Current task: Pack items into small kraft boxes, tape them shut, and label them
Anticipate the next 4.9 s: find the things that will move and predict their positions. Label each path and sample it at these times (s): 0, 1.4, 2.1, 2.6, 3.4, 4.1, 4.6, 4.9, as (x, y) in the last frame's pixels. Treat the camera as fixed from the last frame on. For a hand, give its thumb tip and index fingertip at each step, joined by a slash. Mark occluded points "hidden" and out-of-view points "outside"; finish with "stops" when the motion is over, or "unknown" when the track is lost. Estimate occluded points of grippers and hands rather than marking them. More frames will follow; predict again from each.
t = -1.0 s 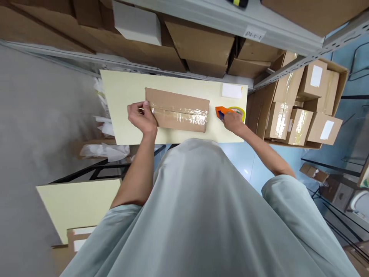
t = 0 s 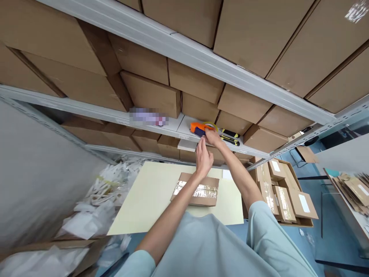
small kraft box: (197, 190) (200, 191) (192, 182) (180, 183) stops
orange and blue tape dispenser: (202, 129) (203, 133) (203, 133) (203, 133) (202, 127) (203, 203) (212, 210) (217, 212)
left hand: (208, 153)/(204, 137) (179, 187)/(179, 186) (166, 199)/(168, 196) (152, 181)/(157, 176) (188, 172)/(193, 166) (201, 221)/(200, 217) (204, 221)/(199, 214) (214, 221)/(212, 213)
right hand: (204, 136)/(205, 133) (220, 192)/(221, 188) (211, 199)/(210, 199) (211, 178)/(212, 172) (203, 133)/(207, 127) (202, 215)/(198, 205) (211, 225)/(209, 212) (219, 229)/(216, 214)

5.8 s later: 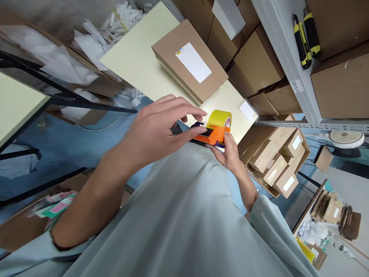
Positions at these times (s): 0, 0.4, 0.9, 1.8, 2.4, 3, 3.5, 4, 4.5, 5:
small kraft box: (190, 62) (190, 62) (190, 62) (190, 62) (189, 58) (199, 69) (199, 72) (184, 82) (181, 83) (181, 85)
orange and blue tape dispenser: (214, 129) (210, 128) (214, 129) (218, 117) (217, 119) (231, 130) (234, 102) (196, 112) (200, 123) (231, 104)
left hand: (207, 124)/(206, 119) (194, 119)/(196, 123) (171, 123)/(181, 122) (188, 92)/(189, 97) (205, 85)/(197, 85) (199, 89)/(189, 85) (198, 90)/(190, 87) (166, 76)/(164, 68) (164, 64)/(158, 60) (164, 66)/(158, 60)
right hand: (206, 147)/(211, 134) (205, 144)/(210, 132) (213, 142)/(215, 135) (212, 124)/(218, 119) (211, 125)/(215, 123) (226, 134)/(229, 133) (234, 106)/(233, 106) (202, 121)/(195, 114) (203, 131)/(198, 126) (233, 109)/(230, 108)

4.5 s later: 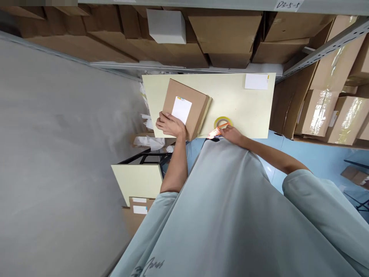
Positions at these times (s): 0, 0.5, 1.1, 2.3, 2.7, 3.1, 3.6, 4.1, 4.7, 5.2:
small kraft box: (186, 110) (187, 111) (178, 117) (185, 115) (179, 116) (171, 125) (171, 125) (180, 117) (183, 117) (184, 120)
orange and blue tape dispenser: (220, 128) (233, 86) (218, 120) (230, 98) (217, 84) outside outside hidden hidden outside
left hand: (166, 114)/(163, 112) (168, 115)/(163, 112) (189, 107)/(189, 99) (212, 125)/(214, 123) (211, 122)/(213, 116) (149, 41)/outside (148, 63)/(143, 32) (198, 128)/(194, 114) (202, 130)/(197, 116) (181, 83)/(176, 87)
right hand: (226, 133)/(221, 130) (238, 91)/(235, 90) (224, 125)/(218, 121) (228, 107)/(228, 102) (207, 93)/(215, 90) (134, 10)/outside outside (221, 119)/(227, 117) (203, 109)/(199, 117) (219, 119)/(215, 124)

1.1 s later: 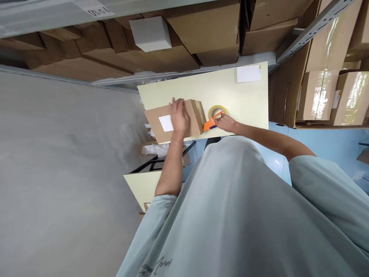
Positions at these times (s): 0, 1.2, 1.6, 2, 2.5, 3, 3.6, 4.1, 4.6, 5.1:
small kraft box: (175, 121) (181, 118) (174, 119) (166, 129) (166, 129) (175, 120) (179, 119) (180, 123) (182, 102) (196, 110)
orange and blue tape dispenser: (215, 119) (224, 94) (207, 81) outside outside hidden hidden outside stops
left hand: (184, 109)/(183, 101) (209, 123)/(211, 121) (207, 120)/(208, 114) (123, 47)/outside (129, 70)/(117, 39) (195, 129)/(190, 115) (200, 131)/(193, 117) (171, 86)/(168, 91) unknown
right hand: (221, 123)/(215, 119) (223, 103)/(223, 98) (197, 92)/(206, 87) (101, 18)/outside outside (217, 116)/(223, 113) (198, 109)/(195, 118) (215, 116)/(212, 123) (209, 101)/(218, 96) (220, 101)/(224, 100)

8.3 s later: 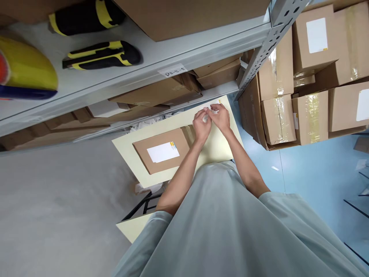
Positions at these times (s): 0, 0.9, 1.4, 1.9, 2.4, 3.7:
white label with yellow corner mark: (213, 109) (231, 107) (242, 126) (169, 159) (120, 191) (13, 265)
left hand: (209, 113)/(211, 112) (221, 113)/(222, 103) (230, 116)/(228, 110) (170, 170)/(174, 170) (122, 193)/(130, 191) outside/(28, 269)
right hand: (208, 106)/(210, 106) (242, 100)/(239, 106) (248, 128)/(244, 126) (182, 173)/(180, 161) (95, 248)/(99, 209) outside/(39, 240)

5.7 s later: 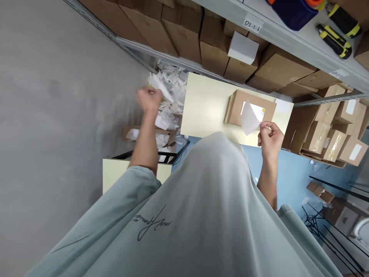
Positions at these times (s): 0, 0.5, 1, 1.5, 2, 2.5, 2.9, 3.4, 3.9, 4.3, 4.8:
white label with yellow corner mark: (250, 119) (260, 118) (263, 117) (261, 119) (269, 127) (256, 127) (259, 117) (251, 112) stops
right hand: (262, 126)/(261, 128) (264, 126)/(262, 128) (254, 133)/(251, 136) (271, 126)/(267, 128) (276, 123)/(270, 123) (272, 138)/(269, 141) (271, 120)/(269, 126) (261, 115)/(260, 119) (259, 114)/(259, 118) (257, 114)/(258, 118) (258, 112)/(258, 115)

